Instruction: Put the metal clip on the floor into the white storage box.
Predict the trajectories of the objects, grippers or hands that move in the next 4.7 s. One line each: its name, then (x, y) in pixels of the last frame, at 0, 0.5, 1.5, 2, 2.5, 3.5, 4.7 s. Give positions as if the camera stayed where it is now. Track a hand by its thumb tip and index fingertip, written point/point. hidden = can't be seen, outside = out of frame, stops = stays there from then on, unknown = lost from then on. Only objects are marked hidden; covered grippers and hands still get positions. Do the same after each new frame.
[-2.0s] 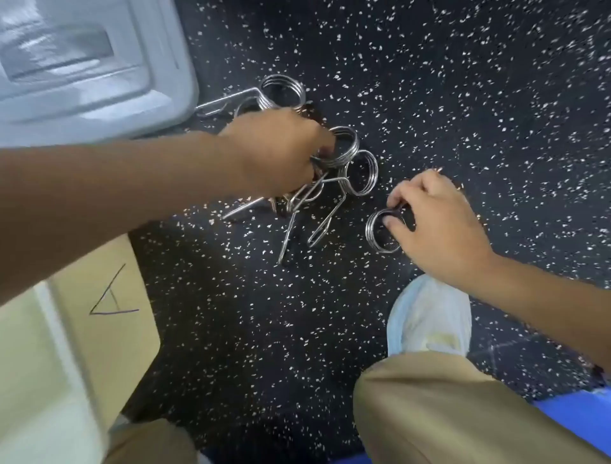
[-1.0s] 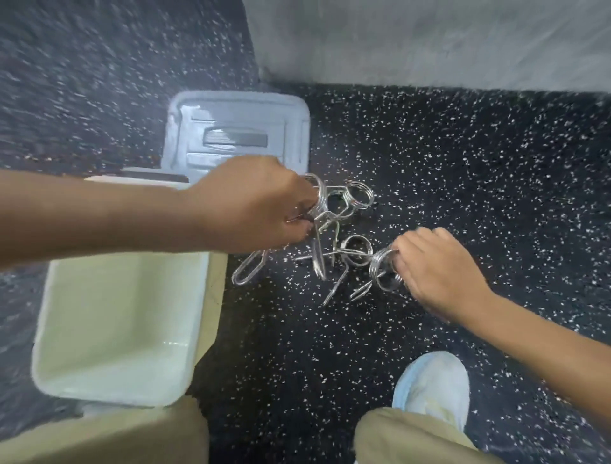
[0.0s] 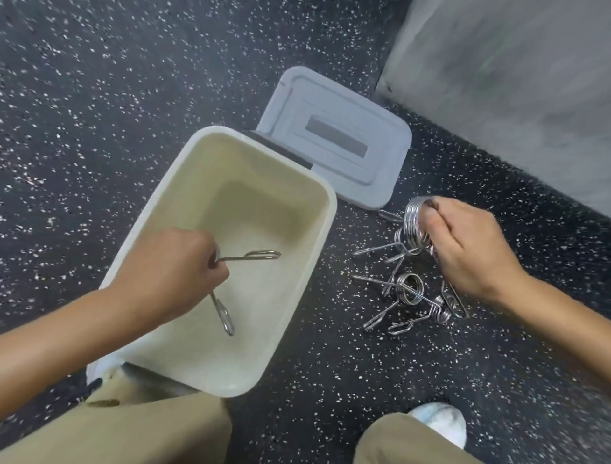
metal spring clip: (218, 265) (229, 290) (218, 297) stops
metal spring clip: (423, 234) (293, 180) (242, 227) (235, 229) (236, 224) stops
metal spring clip: (437, 309) (437, 309) (437, 309) (437, 309) (437, 309) (430, 307) (469, 340)
left hand: (220, 257)/(197, 270) (207, 280)/(209, 279) (235, 285)/(212, 290) (244, 260)/(211, 268) (335, 274)/(292, 271) (441, 321)/(434, 298) (453, 300)/(430, 295)
right hand: (427, 206)/(424, 232) (272, 144)/(296, 175) (246, 213)/(246, 218) (235, 205)/(239, 211) (389, 219)/(418, 246) (449, 309)/(436, 291) (473, 340)/(476, 338)

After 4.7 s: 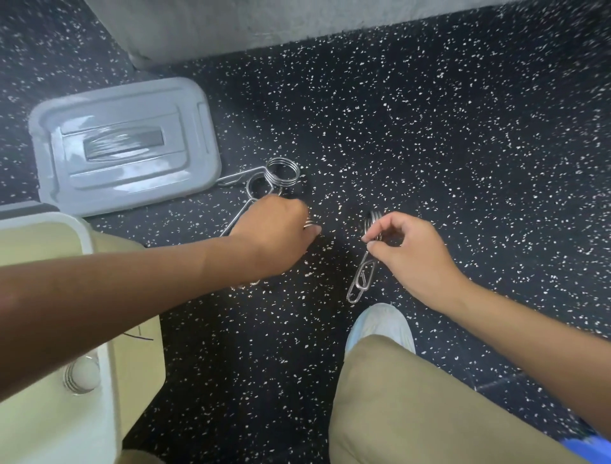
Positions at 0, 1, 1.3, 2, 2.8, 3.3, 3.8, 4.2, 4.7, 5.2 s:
metal spring clip: (305, 227) (117, 336) (30, 363) (65, 380) (97, 367) (37, 397) (27, 399) (58, 388) stops
metal spring clip: (371, 244) (234, 251) (175, 249) (95, 280) outside (41, 306) (59, 303) (63, 313) stops
left hand: (319, 221)/(289, 233) (70, 327)/(71, 305) outside (6, 398)/(18, 372) (55, 384)/(57, 376) outside/(3, 415) outside outside outside/(14, 289) (143, 213)/(145, 213)
right hand: (370, 243)/(367, 240) (220, 249)/(218, 234) (149, 251)/(156, 231) (74, 284)/(64, 272) outside (22, 287)/(29, 287) (47, 283)/(46, 280) outside (135, 157)/(140, 160) (275, 174)/(271, 168)

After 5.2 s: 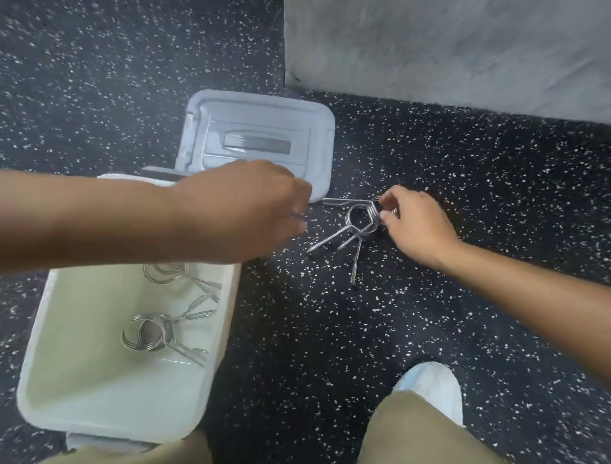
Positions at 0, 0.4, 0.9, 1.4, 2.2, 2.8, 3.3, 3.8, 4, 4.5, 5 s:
metal spring clip: (359, 223) (359, 223) (363, 223) (351, 227) (313, 239) (125, 268) (118, 320) (167, 325) (171, 327) (140, 333) (140, 333)
metal spring clip: (380, 209) (377, 213) (424, 228) (427, 238) (392, 227) (291, 231) (250, 256) (243, 265) (231, 274) (227, 276) (179, 271)
left hand: (310, 220)/(299, 217) (348, 224)/(331, 222) (353, 239)/(361, 223) (344, 230)/(344, 229) (324, 218)/(295, 241) (172, 211)/(90, 253) (122, 311)/(97, 311) (163, 327)/(149, 331) (167, 326)/(158, 322) (166, 319)/(163, 295) (133, 273)/(136, 288)
right hand: (384, 212)/(379, 205) (377, 215)/(377, 204) (441, 223)/(422, 220) (433, 233)/(427, 225) (398, 207)/(399, 203) (316, 250)/(275, 232) (230, 261)/(263, 233) (221, 275)/(213, 248) (208, 293)/(203, 266) (203, 294)/(189, 265) (154, 277)/(148, 250)

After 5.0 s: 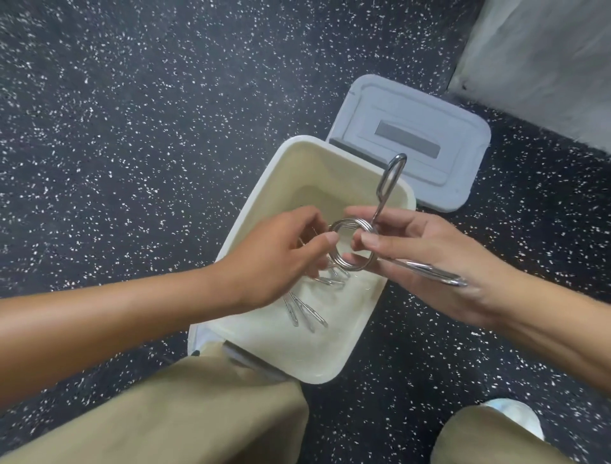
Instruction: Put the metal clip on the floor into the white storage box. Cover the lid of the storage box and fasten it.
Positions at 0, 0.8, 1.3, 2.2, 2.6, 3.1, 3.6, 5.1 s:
metal spring clip: (358, 242) (309, 230) (310, 233) (309, 239) (309, 239) (309, 239) (309, 239) hidden
gray plastic box lid: (408, 140) (408, 140) (408, 140) (404, 136) (405, 138) (455, 146) (493, 183) (303, 252)
left hand: (339, 233)/(327, 245) (273, 215)/(283, 225) (294, 213)/(294, 219) (315, 196)/(287, 203) (318, 194)/(291, 200) (331, 208)/(302, 209) (290, 210)/(252, 216) (249, 378)/(291, 280)
right hand: (366, 244)/(348, 217) (440, 236)/(419, 230) (439, 230)/(420, 228) (401, 142)/(410, 133) (405, 137)/(415, 124) (439, 137)/(464, 116) (493, 154)/(529, 183) (348, 159)/(377, 125)

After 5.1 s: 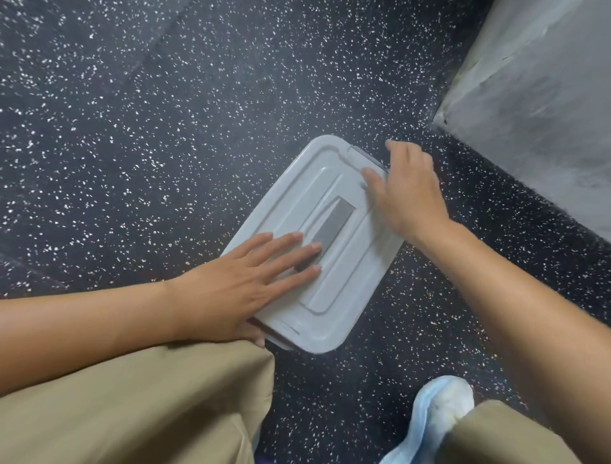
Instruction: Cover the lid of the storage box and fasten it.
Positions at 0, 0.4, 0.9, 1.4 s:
gray plastic box lid: (320, 239) (319, 238) (326, 239) (339, 235)
left hand: (268, 344)/(314, 261) (270, 292)/(312, 260) (262, 320)/(311, 264) (283, 328)/(317, 264)
right hand: (368, 166)/(392, 141) (361, 167)/(372, 161) (368, 173)/(374, 162) (368, 174)/(376, 165)

